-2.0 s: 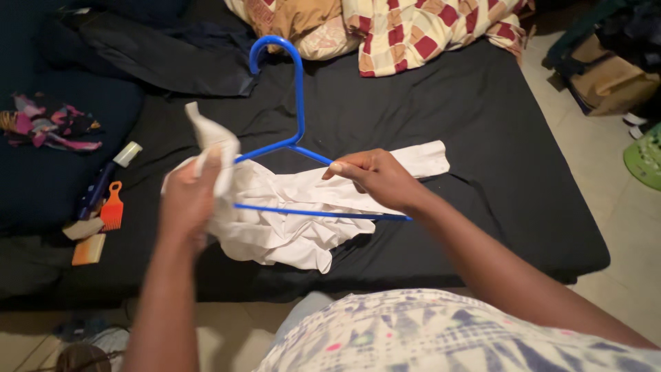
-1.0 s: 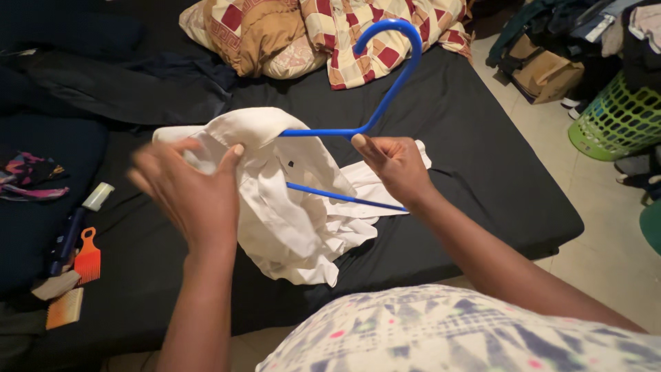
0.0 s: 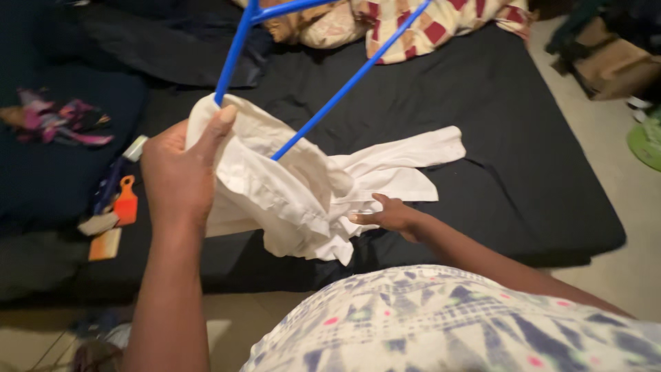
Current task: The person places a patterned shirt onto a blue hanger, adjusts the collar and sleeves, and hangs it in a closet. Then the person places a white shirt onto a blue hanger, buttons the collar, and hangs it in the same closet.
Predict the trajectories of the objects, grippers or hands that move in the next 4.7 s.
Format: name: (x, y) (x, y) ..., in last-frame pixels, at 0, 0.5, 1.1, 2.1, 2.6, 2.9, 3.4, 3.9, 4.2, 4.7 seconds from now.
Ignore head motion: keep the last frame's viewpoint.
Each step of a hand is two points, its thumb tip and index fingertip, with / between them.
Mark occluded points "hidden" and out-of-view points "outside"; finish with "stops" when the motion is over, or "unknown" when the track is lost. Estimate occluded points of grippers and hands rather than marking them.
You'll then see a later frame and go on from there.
blue plastic hanger: (251, 19) (228, 111) (331, 172) (277, 99) (259, 108) (238, 102) (192, 41) (349, 117) (381, 119) (394, 124)
white collared shirt: (294, 191) (292, 214) (335, 206) (293, 203) (282, 196) (281, 194) (281, 175) (323, 207) (347, 211) (355, 206)
left hand: (235, 112)/(236, 132) (213, 182)/(233, 194) (270, 212)/(269, 212) (228, 153)/(212, 148) (189, 165)/(174, 151) (181, 160)/(173, 149) (166, 138)/(146, 124) (273, 152)/(272, 148) (282, 126)/(286, 134) (282, 161)/(278, 149)
right hand: (360, 214)/(381, 193) (372, 171)/(367, 177) (430, 125)/(425, 127) (317, 155)/(332, 144) (411, 108)/(401, 100) (390, 110)/(380, 95) (350, 226)/(344, 216) (372, 133)/(375, 117) (412, 137)/(417, 120) (421, 141)/(432, 106)

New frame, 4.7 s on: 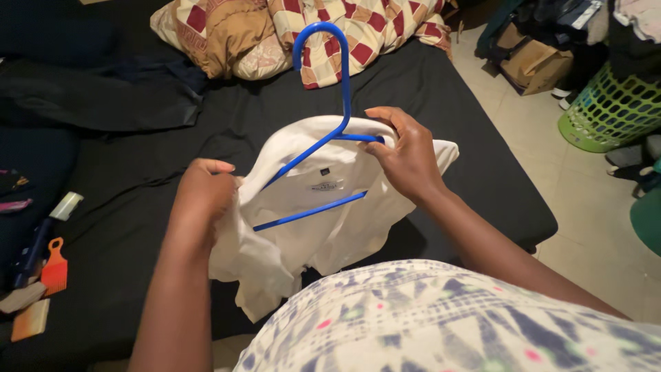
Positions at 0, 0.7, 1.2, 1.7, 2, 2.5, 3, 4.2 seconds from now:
blue plastic hanger: (338, 134) (320, 157) (320, 149) (308, 142) (265, 105) (223, 81) (213, 65) (330, 33)
white collared shirt: (315, 217) (301, 223) (302, 216) (302, 212) (287, 200) (272, 190) (258, 193) (307, 167)
left hand: (236, 185)/(231, 174) (275, 173)/(270, 142) (275, 164)/(274, 144) (275, 151)/(276, 142) (238, 126)/(228, 124) (208, 109)/(196, 108) (194, 95)/(181, 88) (257, 135)/(257, 134)
right hand: (365, 146)/(368, 114) (347, 162)/(347, 162) (358, 131)/(360, 132) (358, 137)/(355, 133) (366, 124)/(369, 135) (320, 148)/(331, 155) (339, 150)/(346, 151) (368, 89)/(365, 93)

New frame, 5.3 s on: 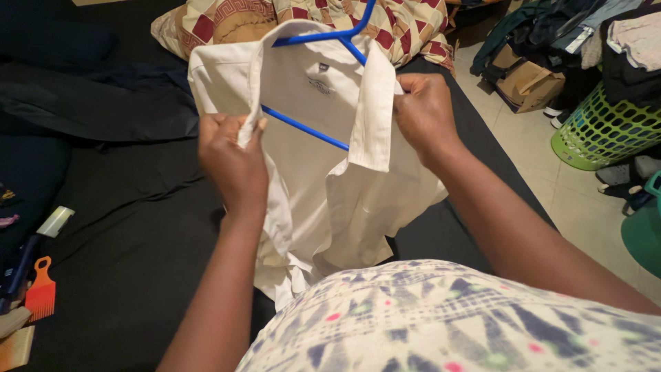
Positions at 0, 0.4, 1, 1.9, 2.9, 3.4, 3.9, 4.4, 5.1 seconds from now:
blue plastic hanger: (343, 36) (340, 24) (350, 20) (364, 30) (323, 73) (327, 79) stops
white collared shirt: (315, 170) (318, 165) (320, 165) (334, 167) (331, 190) (328, 185) (329, 182) (335, 188) (326, 184)
left hand: (260, 126)/(247, 117) (299, 160)/(262, 124) (271, 166)/(271, 161) (296, 155)/(293, 155) (322, 126)/(317, 128) (330, 141)/(325, 113) (314, 130)/(312, 131) (323, 135)/(316, 134) (327, 137)/(321, 125)
right hand: (384, 99)/(375, 100) (382, 94)/(369, 92) (387, 93)/(376, 93) (400, 93)/(402, 49) (325, 163)/(339, 133) (347, 145)/(342, 142) (342, 138)/(336, 138) (341, 140)/(334, 141) (342, 135)/(336, 135)

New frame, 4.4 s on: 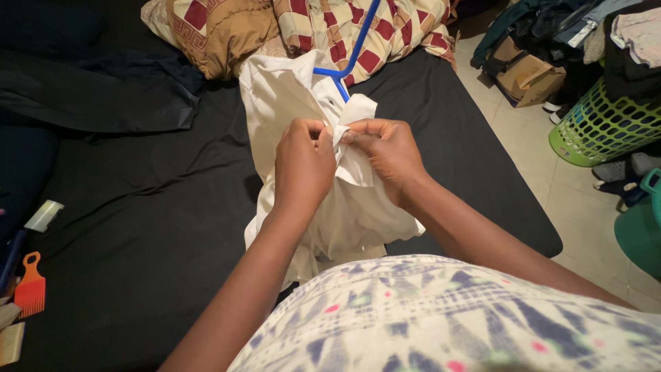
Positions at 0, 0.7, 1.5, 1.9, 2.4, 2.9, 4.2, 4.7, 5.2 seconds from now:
blue plastic hanger: (337, 75) (335, 74) (328, 87) (328, 86) (331, 82) (323, 86) (321, 91) (326, 93) (320, 92)
left hand: (328, 131)/(320, 130) (333, 133)/(326, 121) (325, 133)/(330, 127) (325, 134)/(334, 131) (326, 135)/(328, 129) (328, 150)/(324, 135) (321, 151)/(323, 147) (329, 146)/(327, 144) (322, 140)/(321, 146)

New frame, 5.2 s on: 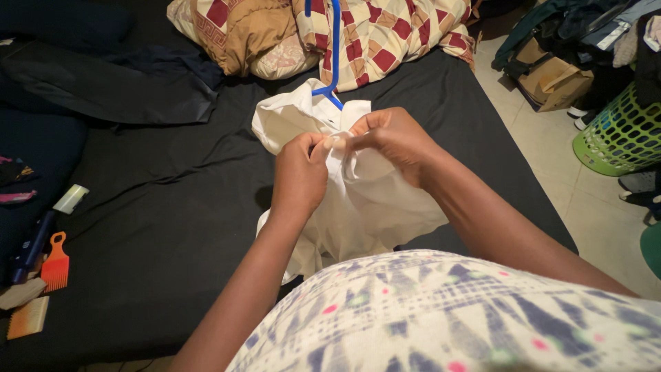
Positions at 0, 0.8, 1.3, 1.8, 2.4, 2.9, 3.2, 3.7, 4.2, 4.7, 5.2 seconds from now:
blue plastic hanger: (328, 91) (354, 62) (393, 52) (411, 49) (450, 110) (450, 132) (452, 151) (438, 157) (427, 222) (402, 256) (480, 174)
white collared shirt: (349, 186) (351, 178) (342, 175) (337, 181) (383, 203) (380, 216) (374, 209) (376, 220) (358, 275) (362, 364) (383, 331)
left hand: (329, 139)/(328, 144) (306, 167)/(297, 153) (338, 253)/(332, 251) (312, 267)/(309, 265) (356, 121)/(342, 97) (410, 143)/(395, 137) (409, 154)/(405, 144) (411, 189)/(428, 136) (261, 280)/(258, 288) (262, 288)/(292, 284) (233, 355)/(233, 348)
right hand: (346, 146)/(350, 145) (369, 111)/(375, 77) (410, 83)/(412, 88) (428, 71)/(441, 102) (467, 121)/(479, 150) (487, 140)/(494, 126) (471, 142)/(471, 141) (453, 139)/(465, 140) (440, 178)/(439, 183) (401, 201)/(407, 216) (468, 126)/(464, 142)

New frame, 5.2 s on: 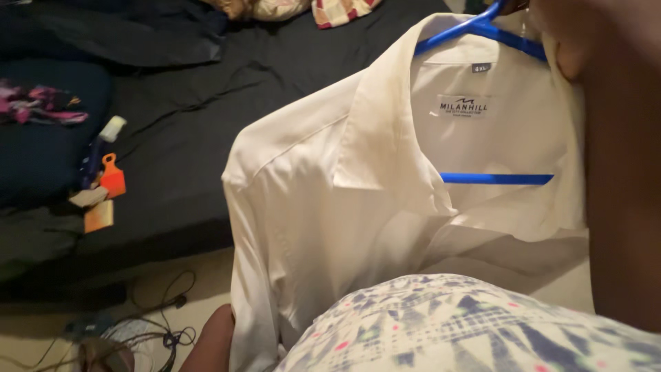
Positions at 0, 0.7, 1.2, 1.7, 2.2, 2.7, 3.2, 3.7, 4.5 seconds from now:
blue plastic hanger: (481, 25) (365, 83) (368, 59) (372, 59) (373, 76) (375, 82) (384, 61) (386, 82) (631, 157)
white collared shirt: (403, 207) (377, 185) (370, 150) (369, 138) (374, 151) (378, 148) (378, 153) (370, 171) (462, 182)
left hand: (270, 261)/(269, 261) (248, 144)/(242, 148) (319, 88)/(319, 59) (309, 76)/(314, 49) (366, 67)/(371, 72) (368, 80)/(367, 90) (314, 119)/(317, 116) (300, 108)/(304, 101) (492, 123)/(498, 110)
right hand: outside (365, 46)/(368, 52) (371, 19)/(371, 30) (373, 27)/(368, 28) (373, 37)/(369, 45) (369, 46)/(366, 50) (400, 52)/(395, 21) (521, 170)/(523, 164) (610, 183)/(605, 174)

